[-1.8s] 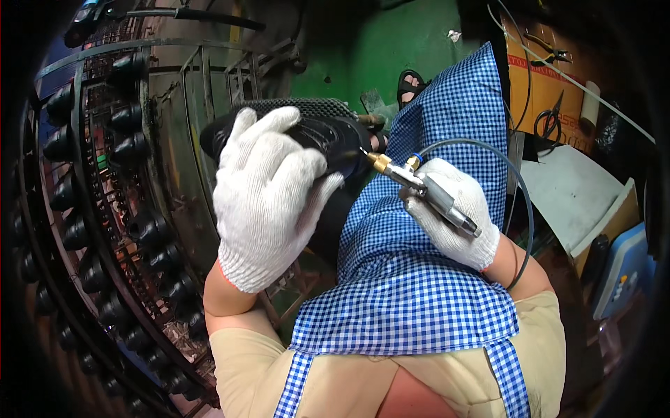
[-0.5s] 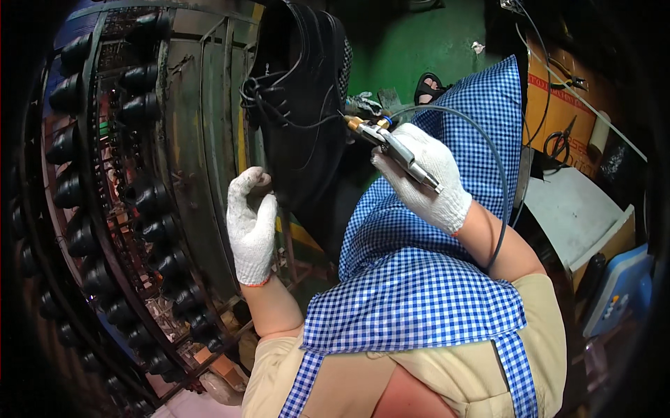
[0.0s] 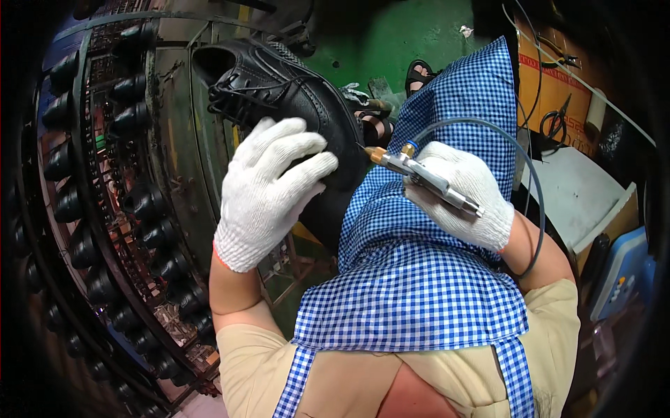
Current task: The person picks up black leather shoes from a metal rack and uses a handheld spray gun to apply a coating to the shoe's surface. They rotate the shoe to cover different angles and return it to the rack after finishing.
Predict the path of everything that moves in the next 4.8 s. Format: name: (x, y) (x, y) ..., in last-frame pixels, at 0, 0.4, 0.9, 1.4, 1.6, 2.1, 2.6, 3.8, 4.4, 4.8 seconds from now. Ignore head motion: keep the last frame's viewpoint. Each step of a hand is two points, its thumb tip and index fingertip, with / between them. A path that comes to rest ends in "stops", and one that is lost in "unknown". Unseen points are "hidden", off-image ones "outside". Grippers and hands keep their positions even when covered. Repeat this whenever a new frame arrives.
metal spray gun: (427, 180) (445, 150) (378, 70) (351, 137) (371, 143) (363, 86) (380, 79) (391, 97) (385, 135) (383, 153)
black leather shoe: (288, 110) (291, 95) (287, 99) (266, 113) (269, 115) (248, 133) (127, 165) (134, 158) stops
black leather shoe: (130, 118) (130, 118) (130, 118) (130, 118) (130, 118) (130, 118) (130, 118) (286, 92) (272, 102) (276, 108)
black textured swivel shoe stand: (323, 85) (321, 88) (319, 94) (304, 85) (314, 93) stops
left hand: (311, 189)/(327, 158) (344, 124)/(338, 86) (308, 21)/(272, 18) (263, 28)/(230, 43) (238, 40)/(215, 45) (282, 218)/(254, 211) (127, 152)/(121, 154) (331, 190)/(312, 186) (298, 207)/(288, 200) (289, 213)/(288, 205)
right hand: (406, 193)/(414, 182) (423, 161)/(430, 149) (355, 81)/(362, 74) (332, 149)/(341, 141) (352, 153)/(355, 137) (351, 99)/(353, 87) (368, 99)/(373, 85) (389, 118)/(386, 99) (363, 151)/(363, 140) (363, 170)/(365, 156)

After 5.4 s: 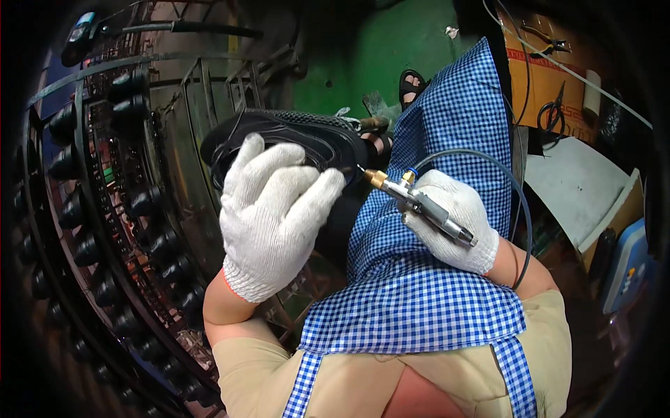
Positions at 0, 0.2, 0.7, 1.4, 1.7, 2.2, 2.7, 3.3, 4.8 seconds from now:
metal spray gun: (423, 206) (416, 161) (342, 137) (344, 109) (326, 99) (350, 163) (399, 207) (433, 160) (390, 113)
black leather shoe: (288, 155) (306, 137) (261, 148) (267, 151) (266, 151) (265, 154) (271, 161) (288, 142) (258, 157)
black textured swivel shoe stand: (293, 121) (295, 122) (299, 122) (289, 131) (289, 131) (289, 131) (295, 132) hidden (302, 134)
left hand: (314, 199)/(334, 180) (317, 132)/(323, 109) (206, 103)/(192, 84) (320, 250)/(293, 225) (317, 252)/(289, 228) (322, 252)/(291, 229) (310, 243)/(312, 229) (341, 143)/(325, 113) (208, 152)/(194, 147)
right hand: (401, 218)/(409, 208) (392, 173)/(400, 165) (322, 151)/(322, 134) (323, 127)/(326, 116) (304, 118)/(308, 105) (330, 179)/(329, 161) (384, 223)/(387, 210) (410, 169)/(418, 162) (380, 129)/(375, 113)

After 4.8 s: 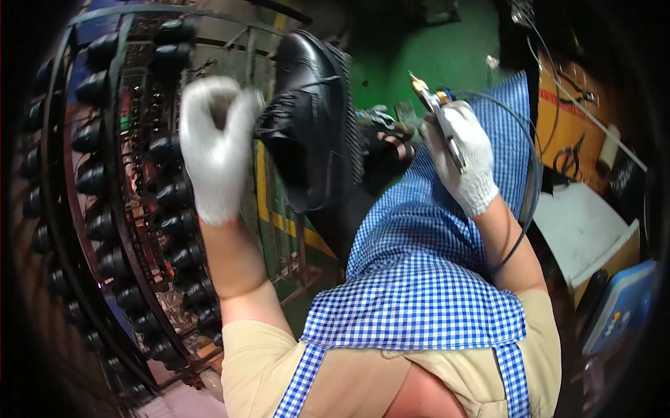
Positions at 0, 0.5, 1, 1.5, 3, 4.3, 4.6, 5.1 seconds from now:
metal spray gun: (438, 117) (391, 112) (409, 120) (405, 123) (396, 182) (432, 98) (411, 90) (391, 155)
black leather shoe: (309, 120) (236, 116) (173, 92) (162, 103) stops
black leather shoe: (171, 59) (171, 59) (171, 59) (174, 55) (303, 128) (350, 105) (329, 113) (305, 117)
black textured swivel shoe stand: (352, 120) (352, 120) (352, 120) (352, 120) (352, 120) (378, 118) (366, 102) (351, 94)
left hand: (260, 101)/(246, 92) (258, 182)/(239, 181) (156, 67)/(149, 70) (191, 47)/(180, 49) (310, 232)/(311, 227) (365, 41)/(350, 22) (342, 23)/(314, 14) (233, 131)/(230, 114)
right hand: (424, 129)/(425, 113) (376, 132)/(390, 120) (393, 141)/(398, 123) (395, 145)/(393, 116) (377, 197)/(379, 183) (411, 109)/(416, 101) (387, 96)/(394, 89) (374, 164)/(377, 152)

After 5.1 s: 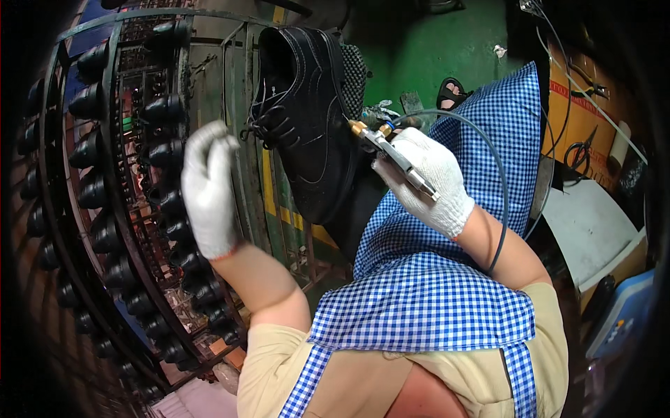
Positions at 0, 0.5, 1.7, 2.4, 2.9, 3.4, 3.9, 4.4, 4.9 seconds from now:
metal spray gun: (396, 157) (424, 202) (422, 107) (408, 72) (402, 93) (383, 170) (423, 125) (430, 124) (406, 113)
black leather shoe: (306, 120) (315, 133) (324, 117) (315, 122) (312, 124) (311, 125) (304, 125) (316, 129) (318, 128)
black textured swivel shoe stand: (352, 94) (346, 100) (371, 107) (360, 110) (357, 115) (356, 97) (348, 107) stops
left hand: (233, 140)/(229, 122) (323, 220)/(329, 204) (359, 49)/(325, 38) (336, 47)/(298, 43) (335, 46)/(296, 43) (329, 41)/(287, 43) (251, 156)/(245, 154) (335, 229)/(326, 214) (338, 231)/(329, 217)
right hand: (378, 167)/(381, 154) (409, 215)/(415, 205) (400, 116)/(407, 108) (384, 84)/(382, 66) (378, 102)/(381, 91) (364, 178)/(367, 163) (411, 130)/(411, 122) (410, 133)/(411, 126) (388, 126)/(391, 116)

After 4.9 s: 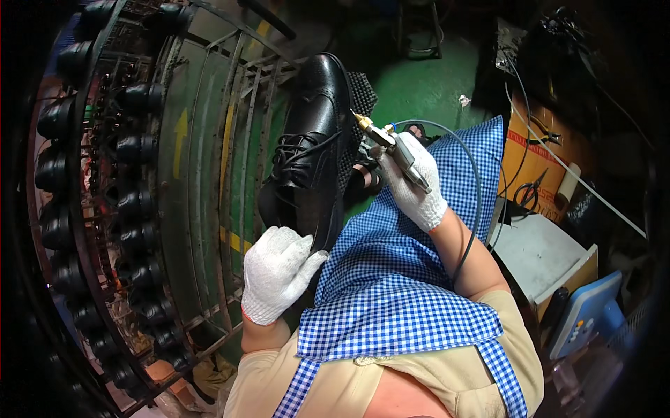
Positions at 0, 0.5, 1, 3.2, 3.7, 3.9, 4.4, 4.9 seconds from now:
metal spray gun: (395, 149) (399, 104) (417, 121) (397, 153) (412, 202) (399, 209) (388, 205) (421, 251)
black leather shoe: (311, 152) (316, 152) (317, 161) (150, 58) stops
black leather shoe: (167, 19) (167, 19) (167, 19) (311, 152) (306, 155) (301, 154) (297, 157) (317, 165)
left hand: (321, 256)/(313, 241) (318, 258)/(312, 242) (304, 271)/(294, 251) (338, 260)/(334, 245) (313, 257)/(311, 252) (311, 255)/(311, 253) (303, 259)/(309, 255) (329, 261)/(356, 249)
right hand: (376, 159)/(380, 151) (379, 114)/(384, 111) (399, 129)/(401, 123) (388, 162)/(392, 149) (394, 209)/(393, 197) (381, 222)/(384, 212) (370, 216)/(374, 207) (403, 262)/(410, 255)

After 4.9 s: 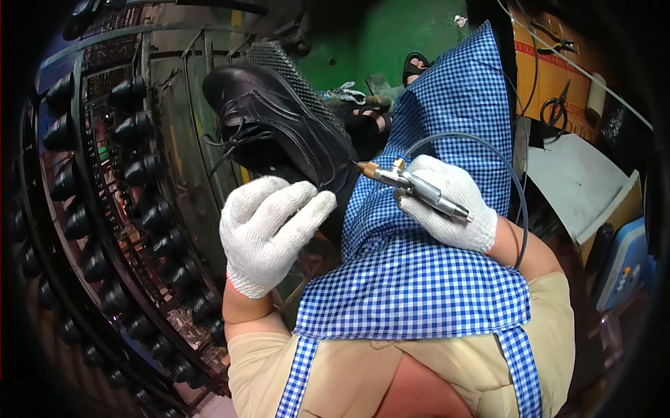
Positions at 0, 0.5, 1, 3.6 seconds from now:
metal spray gun: (417, 188) (427, 127) (371, 71) (350, 169)
black leather shoe: (277, 125) (344, 86) (285, 108) (263, 116)
black textured swivel shoe stand: (301, 94) (316, 89) (326, 86) (306, 84)
left hand: (308, 215)/(323, 198) (335, 82)/(343, 55) (280, 15)/(254, 8) (245, 38)/(217, 51)
right hand: (397, 203)/(405, 194) (404, 138)/(411, 128) (346, 82)/(351, 74) (349, 170)/(340, 155)

